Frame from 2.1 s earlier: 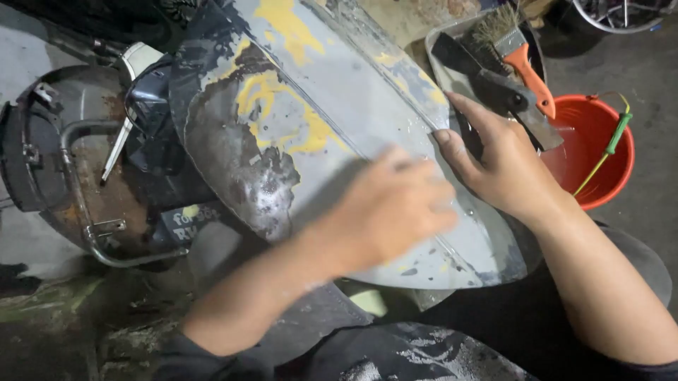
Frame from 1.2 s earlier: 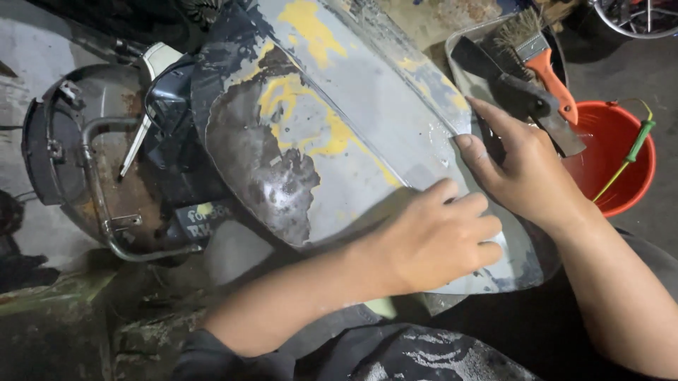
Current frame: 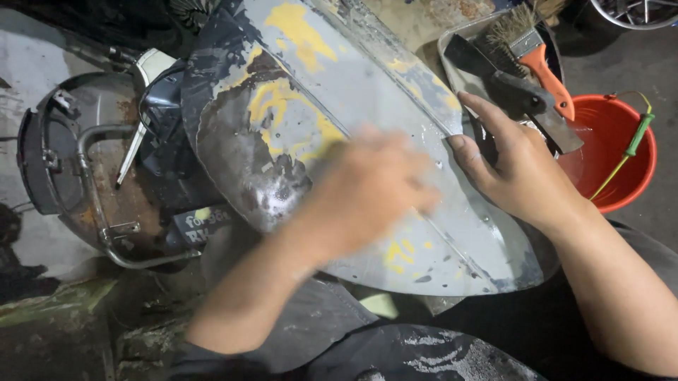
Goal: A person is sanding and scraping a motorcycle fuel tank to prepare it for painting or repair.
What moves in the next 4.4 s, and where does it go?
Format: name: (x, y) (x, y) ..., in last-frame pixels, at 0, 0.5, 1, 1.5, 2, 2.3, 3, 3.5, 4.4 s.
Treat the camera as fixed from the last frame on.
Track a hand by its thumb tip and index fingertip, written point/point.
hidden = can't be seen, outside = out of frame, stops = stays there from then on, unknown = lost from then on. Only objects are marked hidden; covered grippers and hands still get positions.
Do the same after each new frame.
folded maroon sandpaper: hidden (323, 98) (317, 88) (312, 77) (303, 71) (310, 83) (300, 70) (322, 89) (368, 128)
left hand: (420, 197)/(425, 207) (309, 85)/(334, 94) (447, 223)/(448, 232) (308, 71)/(323, 82) (293, 54)/(303, 74) (299, 77)/(319, 89) (293, 65)/(297, 69) (408, 173)/(412, 178) (364, 116)/(379, 132)
right hand: (456, 142)/(461, 97) (454, 144)/(461, 98) (456, 144)/(461, 98) (456, 145)/(463, 99) (456, 146)/(462, 99) (458, 145)/(462, 99) (458, 139)/(466, 91) (458, 129)/(468, 96) (459, 141)/(466, 101)

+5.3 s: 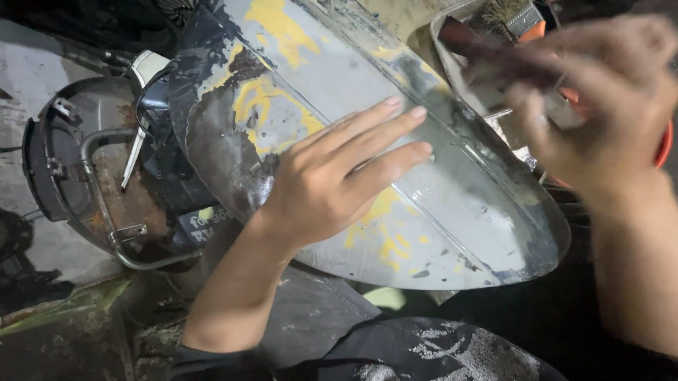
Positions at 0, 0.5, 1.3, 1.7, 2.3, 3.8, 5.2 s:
grey metal body panel with yellow patches: (362, 133) (360, 137) (363, 140) (357, 147) (351, 140) (357, 141) (361, 143)
folded maroon sandpaper: (500, 55) (473, 77) stops
black scraper with dark grey handle: (494, 79) (497, 86) (547, 51) (444, 166) (335, 99) (336, 102) (359, 112)
left hand: (382, 137)/(425, 149) (384, 124)/(405, 133) (401, 118)/(411, 98) (368, 125)/(423, 125) (384, 142)/(362, 122) (378, 124)/(359, 95) (396, 137)/(385, 117)
right hand: (520, 76)/(525, 60) (519, 102)/(519, 52) (565, 53)/(575, 17) (474, 209)/(497, 130) (435, 216)/(468, 69) (437, 216)/(462, 83) (441, 211)/(471, 144)

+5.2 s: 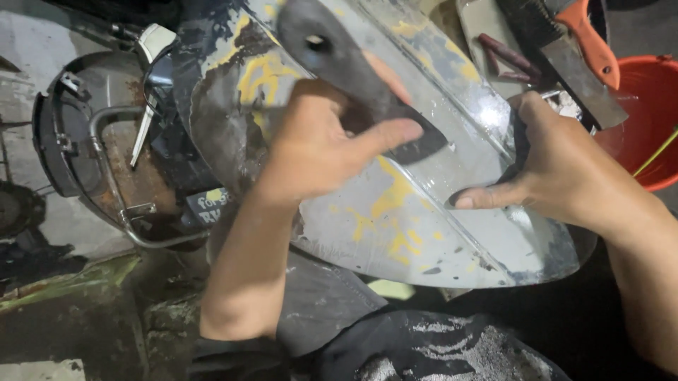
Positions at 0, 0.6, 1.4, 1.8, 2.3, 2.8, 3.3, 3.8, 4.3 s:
black scraper with dark grey handle: (376, 97) (394, 109) (399, 127) (394, 116) (399, 132) (400, 133) (397, 131) (400, 134) (430, 159)
left hand: (417, 127)/(406, 104) (433, 142)/(422, 123) (436, 152)/(432, 136) (432, 145)/(426, 127) (441, 160)/(433, 145) (443, 166)/(435, 149) (442, 166)/(432, 146) (443, 165)/(434, 145) (463, 190)/(470, 174)
right hand: (458, 208)/(495, 136) (455, 211)/(491, 121) (456, 210)/(508, 146) (454, 209)/(513, 147) (455, 211)/(505, 145) (454, 209)/(506, 141) (482, 154)/(500, 137) (481, 141)/(481, 123) (480, 139)/(490, 130)

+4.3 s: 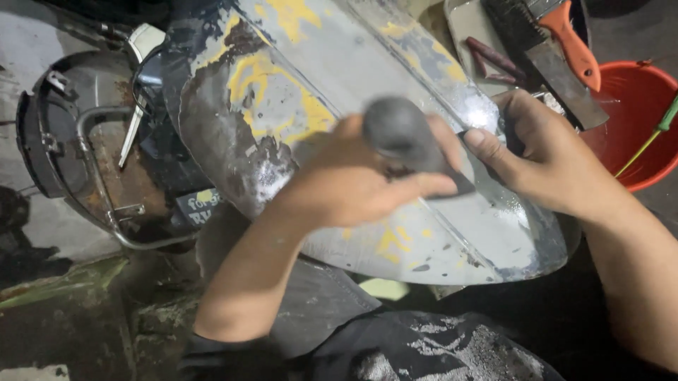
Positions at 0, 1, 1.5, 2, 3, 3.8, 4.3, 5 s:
grey metal body panel with yellow patches: (366, 124) (365, 120) (365, 120) (365, 120) (364, 123) (346, 122) (345, 102) (351, 99)
black scraper with dark grey handle: (420, 153) (461, 186) (434, 173) (457, 178) (214, 50) (148, 70) (299, 77) (317, 73)
left hand: (453, 183)/(458, 168) (472, 217)/(464, 208) (467, 202)/(469, 192) (473, 212)/(469, 204) (280, 45)/(244, 38) (220, 59)/(182, 44) (329, 83)/(315, 67) (345, 80)/(319, 39)
right hand: (469, 135)/(479, 126) (466, 136)/(477, 124) (468, 136)/(475, 122) (468, 134)/(489, 132) (471, 137)/(482, 128) (453, 153)/(459, 120) (444, 109)/(455, 84) (450, 153)/(457, 44)

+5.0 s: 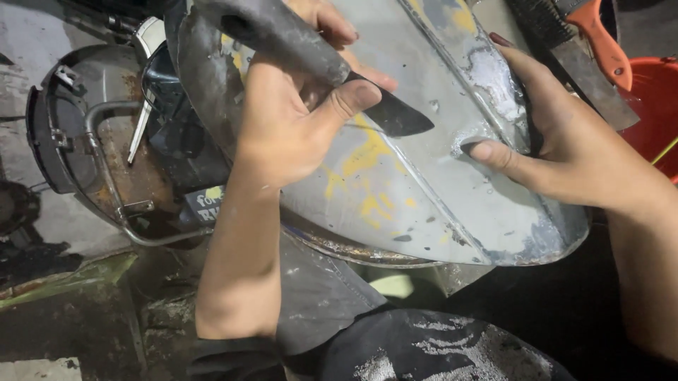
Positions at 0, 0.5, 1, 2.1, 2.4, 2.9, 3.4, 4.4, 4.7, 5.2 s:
black scraper with dark grey handle: (344, 74) (349, 66) (375, 83) (348, 73) (338, 63) (347, 83) (350, 90) (361, 108) (386, 123) (409, 156)
left hand: (375, 83)/(347, 38) (361, 79)/(368, 54) (383, 82)/(376, 79) (236, 28)/(334, 40) outside/(314, 72) (313, 2)/(335, 76) (323, 15)/(339, 96) (341, 38)/(366, 112) (402, 89)/(402, 81) (465, 155)/(423, 192)
right hand: (477, 156)/(487, 43) (478, 148)/(494, 44) (475, 148)/(491, 48) (475, 145)/(490, 47) (479, 144)/(493, 50) (477, 144)/(494, 47) (479, 139)/(498, 55) (488, 132)/(499, 55) stops

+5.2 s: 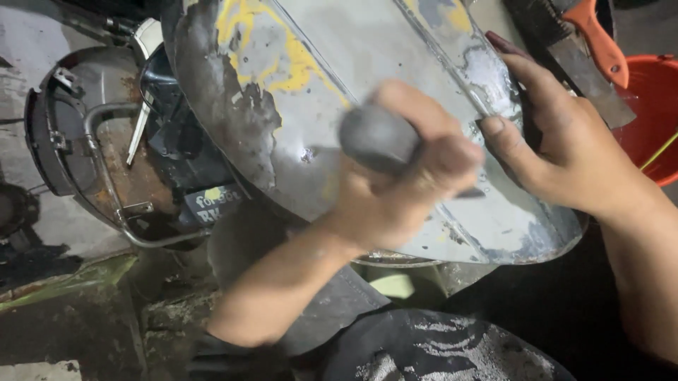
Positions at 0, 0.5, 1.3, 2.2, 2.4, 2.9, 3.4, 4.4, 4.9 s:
black scraper with dark grey handle: (408, 157) (413, 159) (417, 136) (351, 68) (358, 81) (359, 73) (371, 86) (405, 159) (428, 189)
left hand: (464, 155)/(422, 193) (456, 201)/(477, 127) (436, 163)/(429, 121) (374, 81)/(332, 38) (388, 96)/(347, 29) (385, 86)/(354, 50) (396, 93)/(375, 60) (447, 176)/(441, 172) (451, 203)/(443, 215)
right hand: (488, 127)/(501, 50) (488, 128)/(499, 53) (489, 130)/(500, 53) (490, 130)/(498, 59) (490, 131)/(498, 58) (490, 130)/(498, 53) (487, 130)/(495, 67) stops

